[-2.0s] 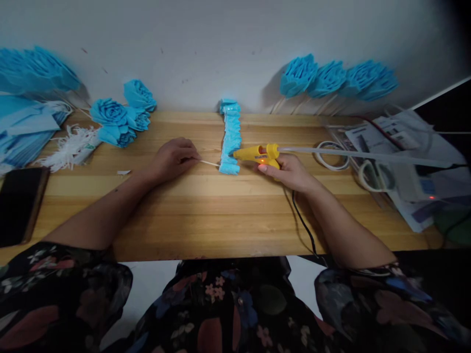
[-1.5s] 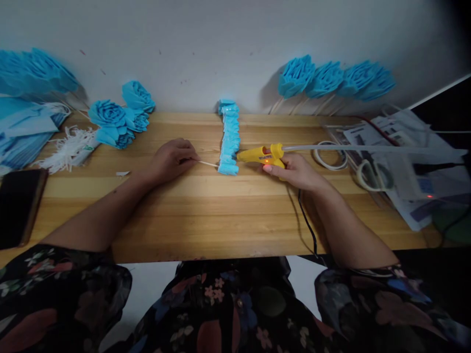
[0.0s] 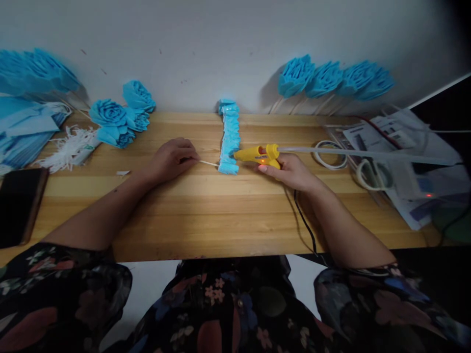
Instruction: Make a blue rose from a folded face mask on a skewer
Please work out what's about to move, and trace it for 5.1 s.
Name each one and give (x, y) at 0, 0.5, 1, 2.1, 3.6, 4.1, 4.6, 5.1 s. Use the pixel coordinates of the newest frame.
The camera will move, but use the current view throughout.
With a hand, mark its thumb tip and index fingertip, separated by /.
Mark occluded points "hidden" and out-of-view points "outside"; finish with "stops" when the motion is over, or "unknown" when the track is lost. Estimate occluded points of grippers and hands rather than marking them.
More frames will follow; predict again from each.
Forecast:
right hand: (255, 168)/(253, 167) (264, 166)/(265, 168) (258, 168)/(255, 166) (257, 167)/(255, 168) unknown

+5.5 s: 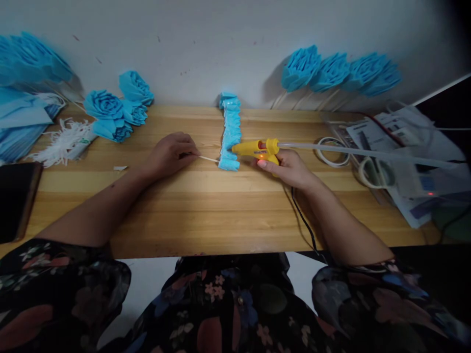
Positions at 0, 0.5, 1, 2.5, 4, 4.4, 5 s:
yellow hot glue gun: (259, 148) (260, 149) (269, 146) (267, 146) (261, 148) (257, 149) (263, 147)
right hand: (255, 163)/(254, 166) (256, 165)/(255, 165) (264, 161)/(267, 167) (263, 161)/(268, 166) (257, 163)/(258, 165) (252, 164)/(252, 164) (258, 163)/(260, 166)

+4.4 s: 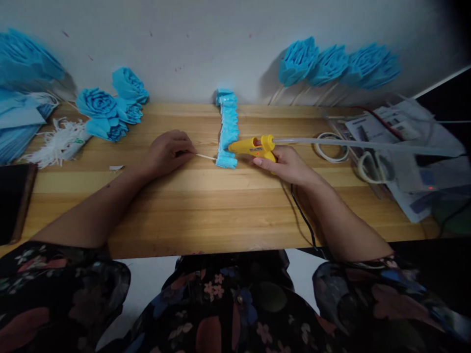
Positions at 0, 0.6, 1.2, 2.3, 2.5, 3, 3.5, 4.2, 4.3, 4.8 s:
yellow hot glue gun: (255, 146) (261, 144) (258, 146) (263, 146) (264, 141) (254, 145) (263, 147) (270, 134) (267, 136) (258, 143)
right hand: (250, 161)/(250, 162) (256, 160)/(258, 163) (255, 162)/(257, 164) (260, 160)/(264, 164) (260, 158)/(265, 163) (250, 160)/(252, 162) (260, 162)/(262, 165) (268, 148)/(261, 157) (265, 149)/(260, 158) (255, 156)/(256, 165)

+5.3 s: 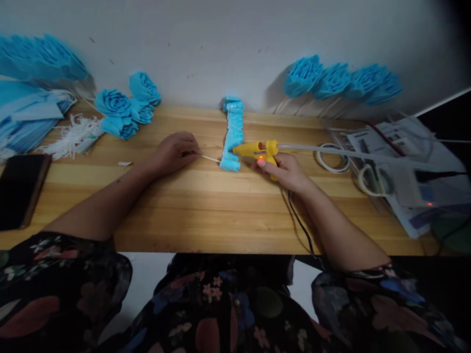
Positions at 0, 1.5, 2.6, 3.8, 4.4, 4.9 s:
right hand: (255, 161)/(256, 170) (258, 160)/(264, 171) (253, 163)/(258, 173) (253, 163)/(258, 172) (262, 166)/(268, 172) (262, 164)/(270, 173)

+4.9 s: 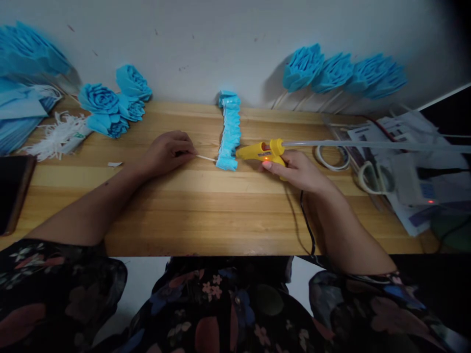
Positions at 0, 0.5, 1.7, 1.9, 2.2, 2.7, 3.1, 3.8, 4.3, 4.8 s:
yellow hot glue gun: (263, 151) (261, 149) (255, 150) (257, 150) (256, 149) (253, 149) (255, 149) (254, 148) (255, 148) (262, 149)
right hand: (259, 163)/(268, 171) (255, 162)/(264, 170) (249, 164)/(253, 170) (252, 164)/(257, 170) (251, 161)/(258, 171) (248, 160)/(252, 169) (250, 160)/(256, 169) (248, 161)/(256, 171) (249, 161)/(260, 170) (255, 162)/(269, 170)

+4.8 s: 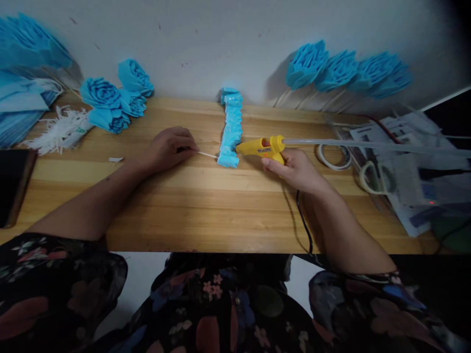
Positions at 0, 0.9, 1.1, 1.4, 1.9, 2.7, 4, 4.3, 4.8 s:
yellow hot glue gun: (263, 147) (269, 143) (267, 143) (263, 146) (260, 153) (268, 143) (251, 152) stops
right hand: (257, 160)/(271, 169) (264, 154)/(269, 169) (261, 154)/(267, 169) (258, 159)/(263, 169) (256, 166)/(257, 173) (264, 153)/(272, 171) (246, 164)/(253, 171) stops

